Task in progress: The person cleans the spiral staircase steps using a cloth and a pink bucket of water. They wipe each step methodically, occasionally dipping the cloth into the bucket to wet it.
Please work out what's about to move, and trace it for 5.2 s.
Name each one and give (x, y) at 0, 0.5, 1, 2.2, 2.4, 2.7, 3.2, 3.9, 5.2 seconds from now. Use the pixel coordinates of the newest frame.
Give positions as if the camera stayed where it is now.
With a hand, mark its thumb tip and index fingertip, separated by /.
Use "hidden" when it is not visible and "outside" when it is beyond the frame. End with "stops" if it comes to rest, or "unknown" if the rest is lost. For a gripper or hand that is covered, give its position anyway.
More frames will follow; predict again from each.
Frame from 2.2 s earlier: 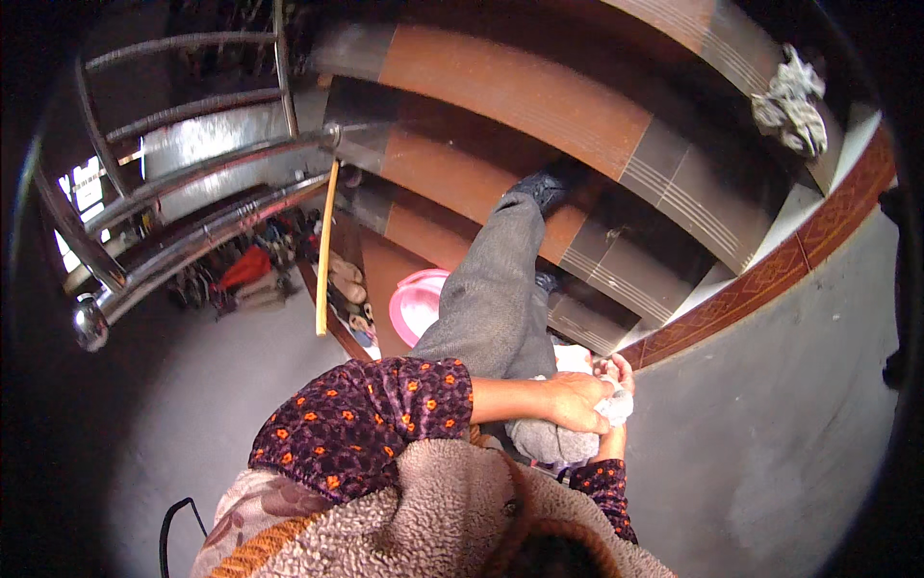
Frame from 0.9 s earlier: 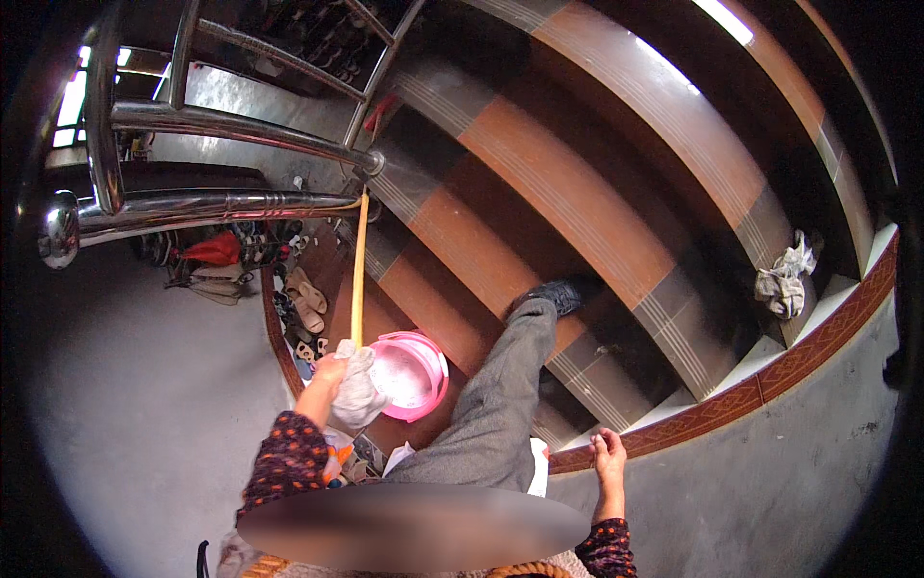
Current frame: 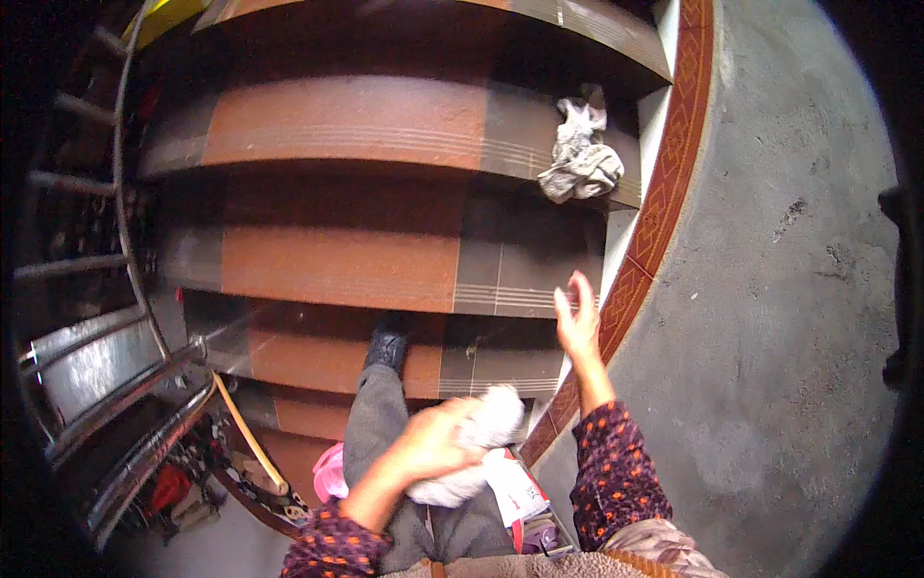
off-white fluffy cloth: (474, 441) (462, 412) (436, 425) (237, 294) (294, 315) (294, 316) (212, 287) (183, 274) (221, 293)
grey streaked rag: (580, 152) (551, 138) (443, 143) (254, 153) (383, 158) (510, 124) (229, 97) (206, 115) (211, 148)
left hand: (477, 456)/(480, 408) (490, 417)/(489, 393) (457, 420)/(446, 391) (299, 323)/(312, 306) (293, 348)/(314, 317) (300, 337)/(321, 309) (246, 267)/(266, 256) (213, 246)/(237, 231) (268, 266)/(294, 251)
right hand: (556, 291)/(576, 271) (515, 139)/(550, 122) (436, 174)/(442, 140) (244, 163)/(240, 147) (389, 177)/(389, 160) (492, 127)/(518, 121) (203, 114)/(203, 92) (169, 111)/(170, 100) (202, 159)/(191, 153)

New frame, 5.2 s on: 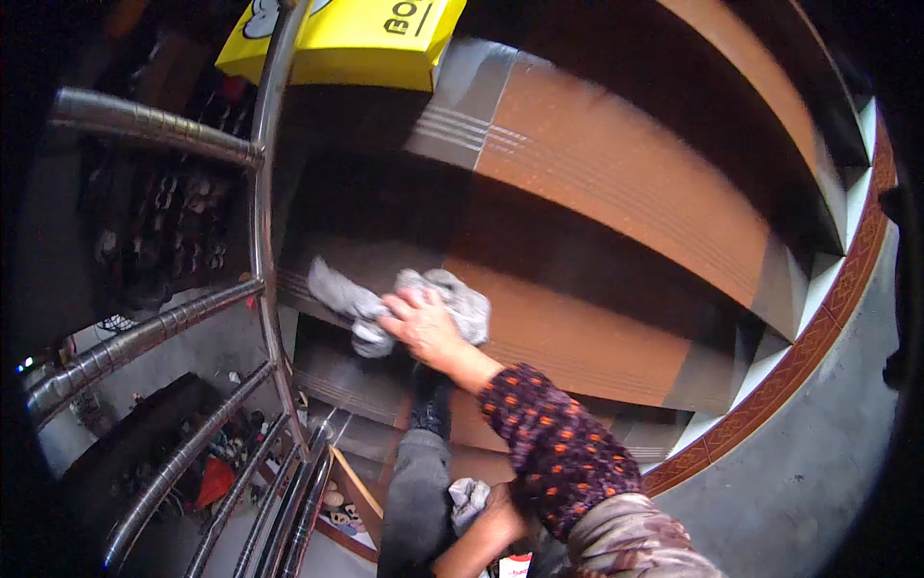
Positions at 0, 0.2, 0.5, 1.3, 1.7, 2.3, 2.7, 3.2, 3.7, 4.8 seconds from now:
off-white fluffy cloth: (471, 504) (508, 489) (512, 477) (482, 497) (509, 516) (472, 524) (479, 513) (495, 513) (464, 507) (498, 514)
grey streaked rag: (407, 306) (511, 256) (506, 75) (385, 272) (620, 322) (330, 272) (425, 265) (662, 307) (390, 176) (566, 363)
left hand: (536, 506)/(546, 486) (543, 507)/(550, 481) (548, 496)/(553, 468) (553, 502)/(561, 486) (547, 536)/(557, 518) (543, 527)/(548, 513) (530, 531)/(533, 521) (538, 533)/(544, 516) (535, 519)/(537, 504) (526, 535)/(532, 517)
right hand: (400, 325)/(380, 310) (528, 273)/(515, 239) (464, 82)/(456, 48) (377, 299)/(354, 272) (619, 338)/(635, 308) (296, 302)/(279, 288) (430, 276)/(413, 252) (693, 283)/(686, 275) (448, 163)/(426, 152) (558, 377)/(562, 353)

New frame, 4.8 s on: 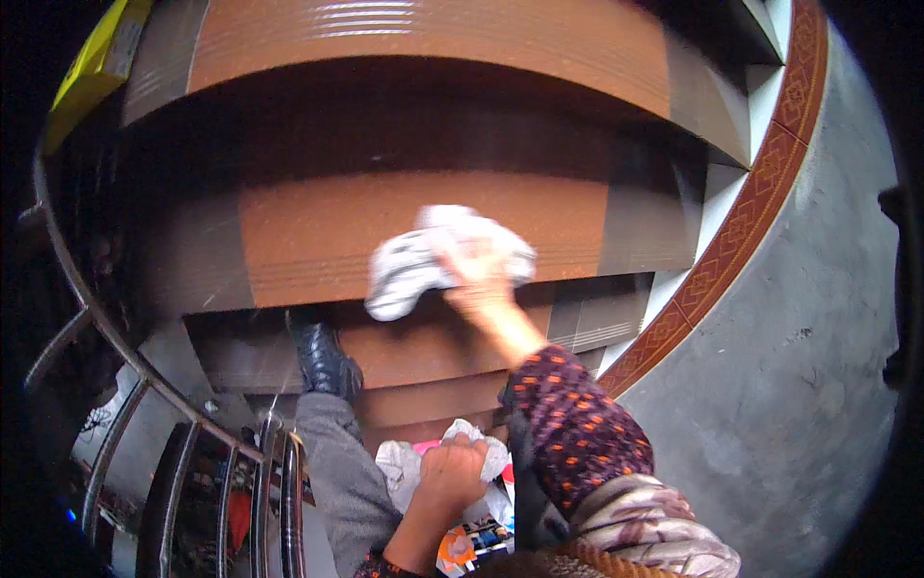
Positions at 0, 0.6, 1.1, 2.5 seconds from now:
off-white fluffy cloth: (433, 462) (452, 451) (450, 441) (673, 258)
grey streaked rag: (445, 257) (579, 119) (693, 156) (562, 267)
left hand: (475, 480)/(476, 457) (478, 473)/(473, 434) (469, 467)/(467, 424) (522, 196)/(520, 154)
right hand: (449, 277)/(437, 247) (613, 107)/(623, 119) (722, 143)/(719, 136) (667, 289)/(677, 260)

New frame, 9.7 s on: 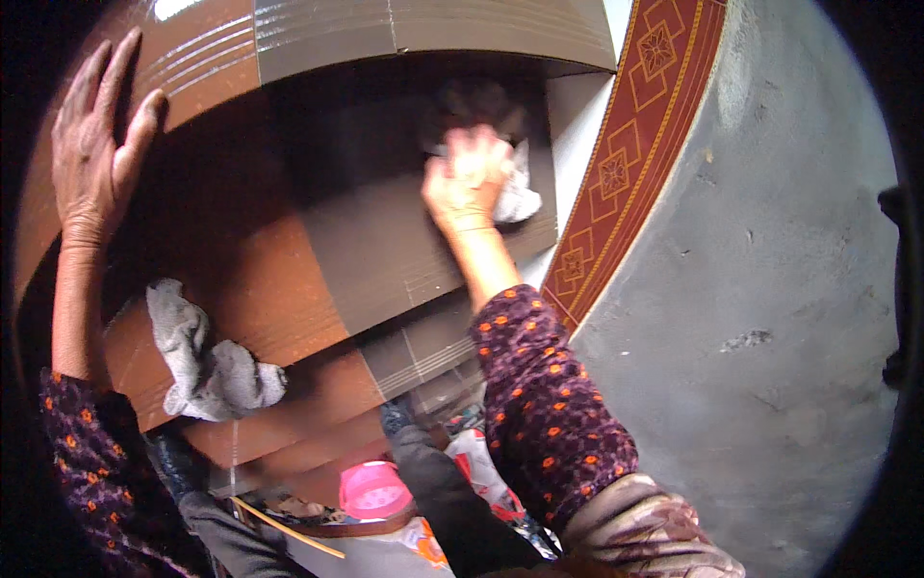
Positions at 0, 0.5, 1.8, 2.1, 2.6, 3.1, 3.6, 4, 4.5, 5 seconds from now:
off-white fluffy cloth: (494, 166) (459, 188) (265, 256) (143, 303) (63, 377) (153, 337) (210, 329) (171, 362) stops
grey streaked rag: (209, 364) (208, 360) (257, 515) (256, 523) (251, 520) (246, 518) (247, 551) outside outside outside
left hand: (137, 92)/(127, 35) (262, 377)/(231, 324) (310, 566)/(308, 550) (308, 575)/(307, 559) outside/(292, 565) (304, 577)/(302, 561) (280, 563)/(274, 539) unknown
right hand: (437, 166)/(452, 130) (436, 205)/(454, 163) (268, 230)/(314, 187) (139, 297)/(133, 254) (55, 422)/(47, 414) (195, 356)/(158, 344) (227, 315)/(222, 260) outside outside (568, 560)/(554, 538)

